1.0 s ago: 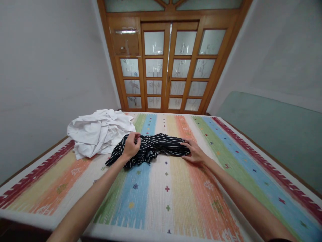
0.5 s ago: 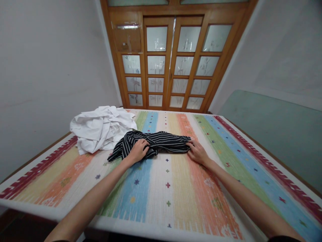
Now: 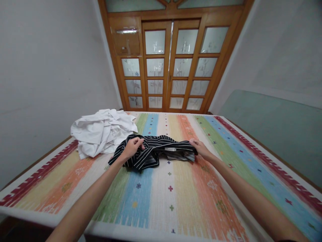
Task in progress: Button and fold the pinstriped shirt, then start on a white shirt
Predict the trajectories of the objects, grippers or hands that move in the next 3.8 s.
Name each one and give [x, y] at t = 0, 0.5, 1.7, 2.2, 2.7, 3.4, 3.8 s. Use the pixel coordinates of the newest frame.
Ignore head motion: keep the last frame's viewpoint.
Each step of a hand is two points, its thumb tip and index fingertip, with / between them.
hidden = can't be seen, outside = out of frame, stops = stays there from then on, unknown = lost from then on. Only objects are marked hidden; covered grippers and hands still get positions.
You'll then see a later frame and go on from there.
black pinstriped shirt: [152, 149] [154, 148] [160, 158] [162, 155] [165, 149] [159, 161] [161, 166]
left hand: [144, 139]/[142, 146] [152, 160]/[155, 158] [149, 140]/[148, 138] [148, 138]/[147, 138] [146, 137]/[146, 138] [135, 135]/[135, 138] [138, 144]/[137, 140]
right hand: [189, 141]/[191, 146] [183, 144]/[185, 145] [191, 156]/[188, 148] [195, 149]/[195, 152] [212, 136]/[208, 137] [205, 142]/[204, 136] [187, 158]/[186, 157]

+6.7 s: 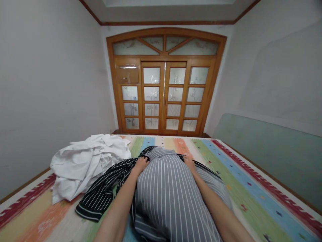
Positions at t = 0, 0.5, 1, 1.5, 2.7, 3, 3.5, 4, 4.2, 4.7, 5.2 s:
black pinstriped shirt: [164, 192] [165, 190] [167, 197] [167, 200] [170, 204] [169, 207] [169, 205] stops
left hand: [148, 161]/[147, 161] [146, 159]/[145, 156] [145, 158]/[146, 157] [148, 157]/[148, 157] [160, 164]/[158, 157] [159, 165]/[159, 159] stops

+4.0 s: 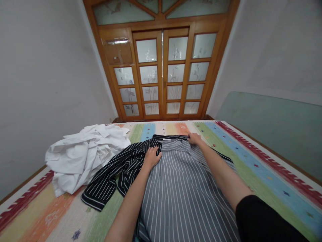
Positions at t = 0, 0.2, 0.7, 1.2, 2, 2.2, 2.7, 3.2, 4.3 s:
left hand: [160, 152]/[159, 148] [160, 153]/[159, 148] [160, 153]/[160, 148] [161, 153]/[159, 148] [160, 151]/[161, 146] [162, 151]/[162, 145] [165, 146]/[163, 141] [163, 147]/[160, 147] [147, 207]/[140, 211]
right hand: [188, 139]/[188, 138] [189, 138]/[188, 138] [189, 132]/[192, 134] [185, 132]/[186, 129] [172, 151]/[168, 147] [171, 149]/[167, 145] [168, 145]/[166, 140] [170, 143]/[167, 138] [209, 178]/[206, 173]

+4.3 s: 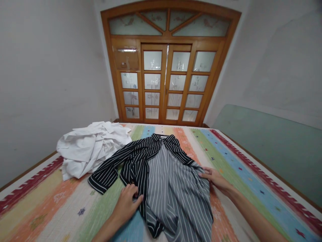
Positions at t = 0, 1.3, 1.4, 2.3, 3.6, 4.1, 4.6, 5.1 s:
black pinstriped shirt: [164, 179] [165, 179] [164, 178] [163, 173] [165, 170] [161, 169] [162, 172] [162, 176]
left hand: [144, 194]/[137, 198] [120, 208]/[135, 194] [122, 212]/[135, 194] [117, 176]/[112, 178] [175, 148]/[174, 146] [163, 140]/[163, 134] [164, 150]/[166, 146] [166, 156]/[166, 152]
right hand: [199, 174]/[197, 171] [196, 178]/[192, 163] [193, 176]/[190, 162] unknown

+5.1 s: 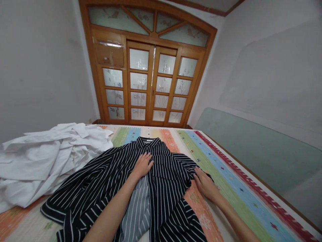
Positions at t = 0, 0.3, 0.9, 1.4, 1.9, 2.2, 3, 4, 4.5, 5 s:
left hand: [153, 161]/[153, 156] [153, 162]/[154, 157] [151, 162]/[153, 157] [152, 161]/[153, 155] [153, 161]/[153, 156] [153, 162]/[153, 156] [153, 162]/[153, 157] [152, 152]/[151, 151] [118, 155]/[116, 154] [111, 138]/[110, 138]
right hand: [195, 175]/[192, 170] [201, 166]/[200, 163] [187, 155]/[187, 152] [185, 151]/[186, 151] [190, 148]/[191, 149] [180, 144]/[179, 142] [162, 151]/[167, 146] unknown

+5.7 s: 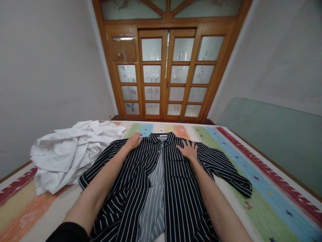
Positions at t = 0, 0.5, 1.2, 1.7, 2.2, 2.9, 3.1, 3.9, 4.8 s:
left hand: [142, 137]/[142, 136] [153, 145]/[151, 140] [153, 147]/[150, 143] [144, 169]/[137, 154] [143, 153]/[141, 148] [145, 152]/[141, 145] [143, 154]/[139, 148] [97, 160]/[97, 161] [107, 131]/[110, 126]

